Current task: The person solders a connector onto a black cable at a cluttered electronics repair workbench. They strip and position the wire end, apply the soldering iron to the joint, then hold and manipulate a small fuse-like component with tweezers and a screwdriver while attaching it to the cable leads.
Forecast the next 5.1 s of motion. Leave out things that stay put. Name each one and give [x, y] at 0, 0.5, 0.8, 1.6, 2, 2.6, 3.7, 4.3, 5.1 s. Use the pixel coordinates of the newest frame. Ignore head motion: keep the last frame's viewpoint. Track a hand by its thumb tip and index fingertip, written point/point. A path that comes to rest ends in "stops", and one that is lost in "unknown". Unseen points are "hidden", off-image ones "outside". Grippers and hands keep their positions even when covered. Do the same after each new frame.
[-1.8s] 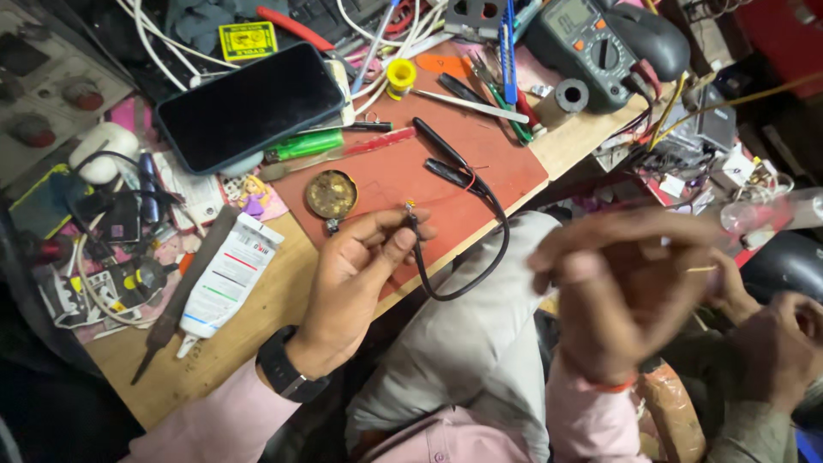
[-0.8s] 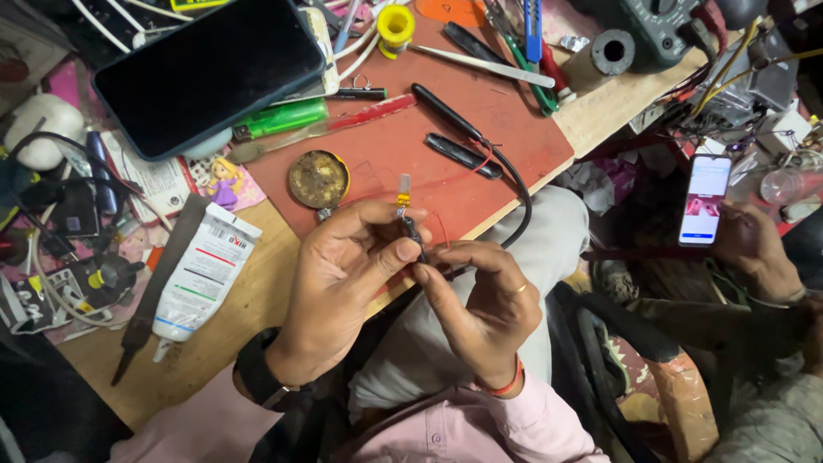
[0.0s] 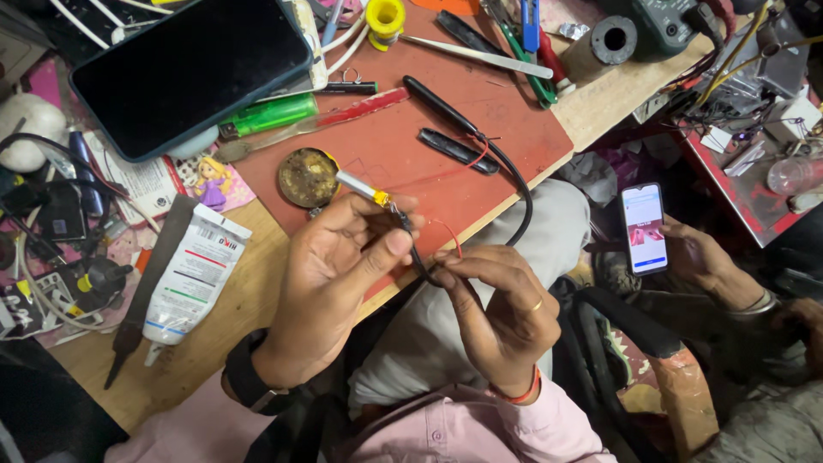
black neckband cable with small battery: [525, 225] [522, 224] [527, 208] [529, 220] [526, 210] stops
left hand: [402, 245]/[406, 211] [414, 252]/[419, 241] [422, 258]/[424, 246] [421, 259]/[425, 249] [411, 248]/[428, 235] [396, 233]/[430, 228] [403, 239]/[427, 230] [403, 239]/[429, 225] [407, 246]/[422, 225]
right hand: [441, 272]/[458, 260] [441, 278]/[468, 253] [444, 252]/[457, 240] [447, 255]/[447, 257] [461, 250]/[463, 244] [434, 245]/[446, 244] [429, 246]/[440, 252] [423, 248]/[435, 239] [442, 257]/[477, 238]

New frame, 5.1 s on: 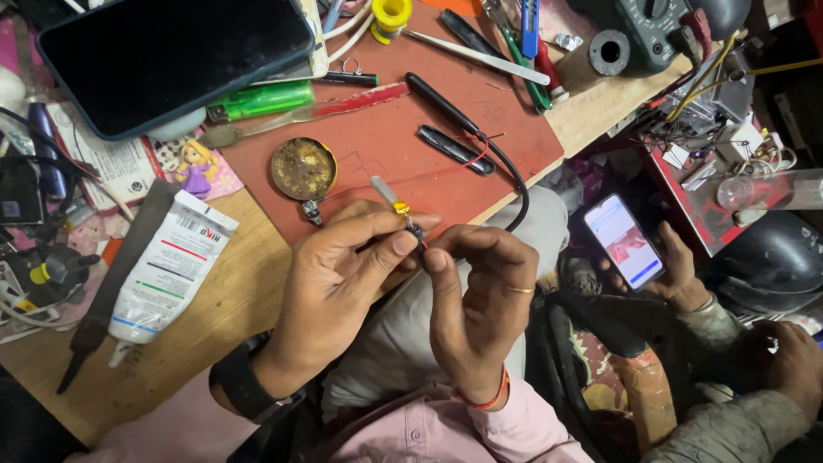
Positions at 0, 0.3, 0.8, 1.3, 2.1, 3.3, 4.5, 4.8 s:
right hand: [437, 255]/[475, 238] [430, 255]/[478, 240] [437, 253]/[485, 234] [439, 255]/[503, 233] [437, 257]/[513, 244] [426, 259]/[504, 233] [437, 251]/[502, 236] [428, 254]/[459, 236]

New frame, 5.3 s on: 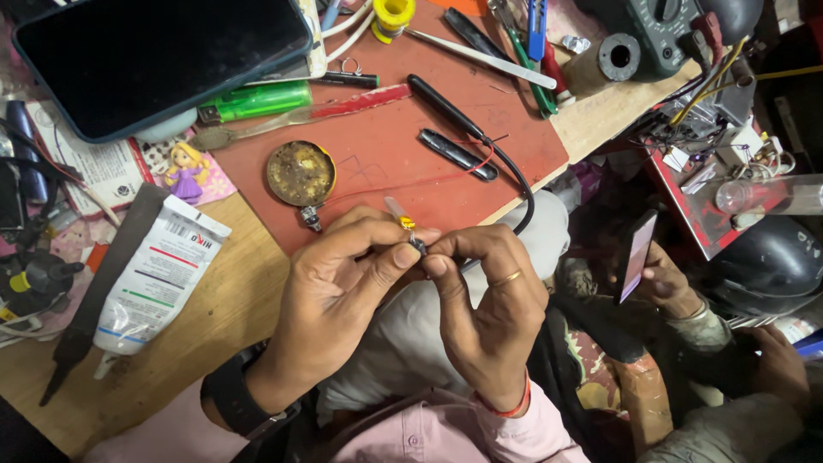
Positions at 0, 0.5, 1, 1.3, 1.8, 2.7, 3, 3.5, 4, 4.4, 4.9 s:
black neckband cable with small battery: [529, 215] [531, 217] [534, 221] [534, 221] [535, 221] [538, 222] [538, 223] [538, 223] [524, 238] stops
metal tweezers: [489, 60] [489, 60] [489, 60] [489, 60] [489, 60] [489, 60] [489, 60] [489, 60] [489, 60] [477, 53] [574, 232]
left hand: [411, 256]/[427, 246] [402, 252]/[416, 242] [402, 254]/[414, 246] [395, 248]/[412, 234] [405, 260]/[414, 245] [412, 264]/[427, 239] [412, 264]/[432, 242] [407, 262]/[421, 249] [390, 238]/[406, 233] [391, 236]/[409, 212] [392, 231]/[413, 212]
right hand: [431, 252]/[444, 250] [429, 256]/[442, 248] [423, 252]/[438, 248] [414, 267]/[439, 247] [419, 271]/[441, 255] [424, 283]/[453, 261] [424, 271]/[445, 253] [418, 271]/[436, 258] [450, 240]/[469, 211] [510, 78]/[523, 62] [539, 227]/[563, 220]

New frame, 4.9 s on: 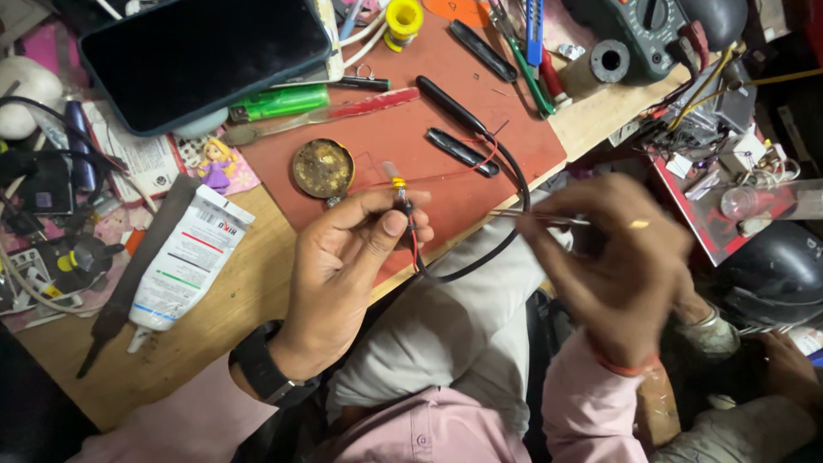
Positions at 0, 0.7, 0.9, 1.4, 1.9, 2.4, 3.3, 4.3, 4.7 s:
metal tweezers: [566, 221] [476, 296] [474, 291] [475, 289] [481, 293] [488, 281] [486, 291] [478, 298] [474, 302]
right hand: [533, 217]/[554, 209] [445, 284]/[480, 280] [437, 272]/[470, 272] [435, 265]/[465, 267] [440, 271]/[470, 267] [452, 269]/[471, 261] [457, 271]/[482, 276] [448, 273]/[476, 270] [444, 276]/[478, 279]

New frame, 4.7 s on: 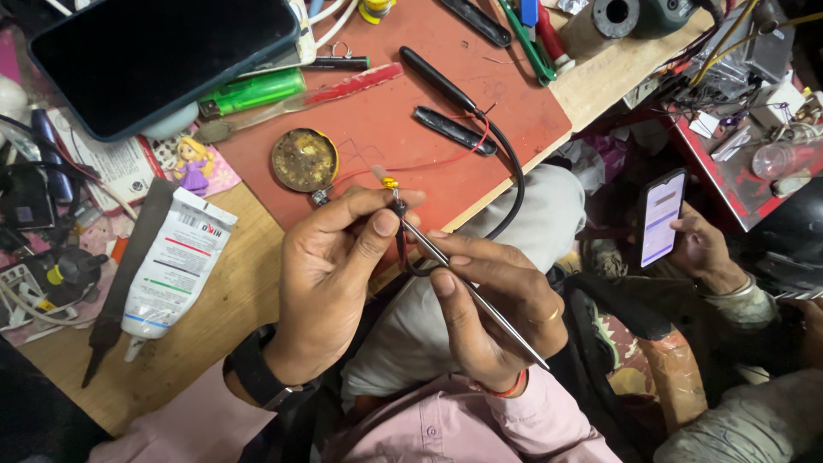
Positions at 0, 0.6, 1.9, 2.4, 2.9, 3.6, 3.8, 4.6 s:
black neckband cable with small battery: [516, 208] [513, 208] [514, 210] [512, 207] [515, 196] [512, 208] [506, 211] [456, 251]
metal tweezers: [475, 293] [475, 297] [472, 290] [477, 289] [523, 261] [519, 32] [519, 32] hidden
thin metal pin: [489, 111] [489, 111] [489, 111] [489, 111] [489, 111] [489, 111] [473, 113] [432, 197]
left hand: [388, 219]/[406, 206] [389, 221]/[406, 210] [393, 222]/[413, 208] [392, 220]/[410, 205] [391, 216]/[411, 202] [399, 224]/[412, 192] [403, 225]/[418, 192] [410, 229]/[416, 192]
right hand: [442, 267]/[478, 268] [441, 265]/[469, 264] [434, 257]/[456, 250] [447, 256]/[474, 254] [483, 243]/[507, 232] [516, 97]/[518, 70] [483, 109]/[486, 95] [464, 200]/[493, 188]

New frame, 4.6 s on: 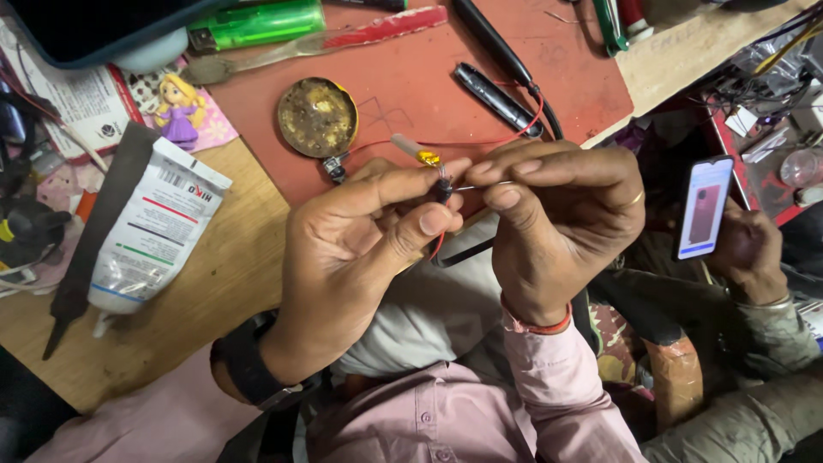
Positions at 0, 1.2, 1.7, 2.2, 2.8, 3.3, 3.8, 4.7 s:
black neckband cable with small battery: [489, 246] [484, 255] [490, 249] [477, 257] [491, 245] [493, 244] [489, 249] [474, 258]
thin metal pin: [484, 185] [463, 175] [473, 199] [467, 206] [476, 199] [465, 197] [461, 192] [465, 203]
left hand: [438, 216]/[448, 170] [427, 215]/[445, 176] [426, 217]/[441, 174] [428, 217]/[441, 179] [433, 222]/[445, 187] [430, 224]/[440, 192] [429, 221]/[439, 189] [437, 225]/[450, 184]
right hand: [507, 187]/[541, 176] [491, 184]/[509, 193] [499, 198]/[526, 190] [467, 204]/[502, 206] [503, 205]/[523, 190] [498, 190]/[524, 177] [477, 181]/[508, 178] [455, 201]/[486, 196]

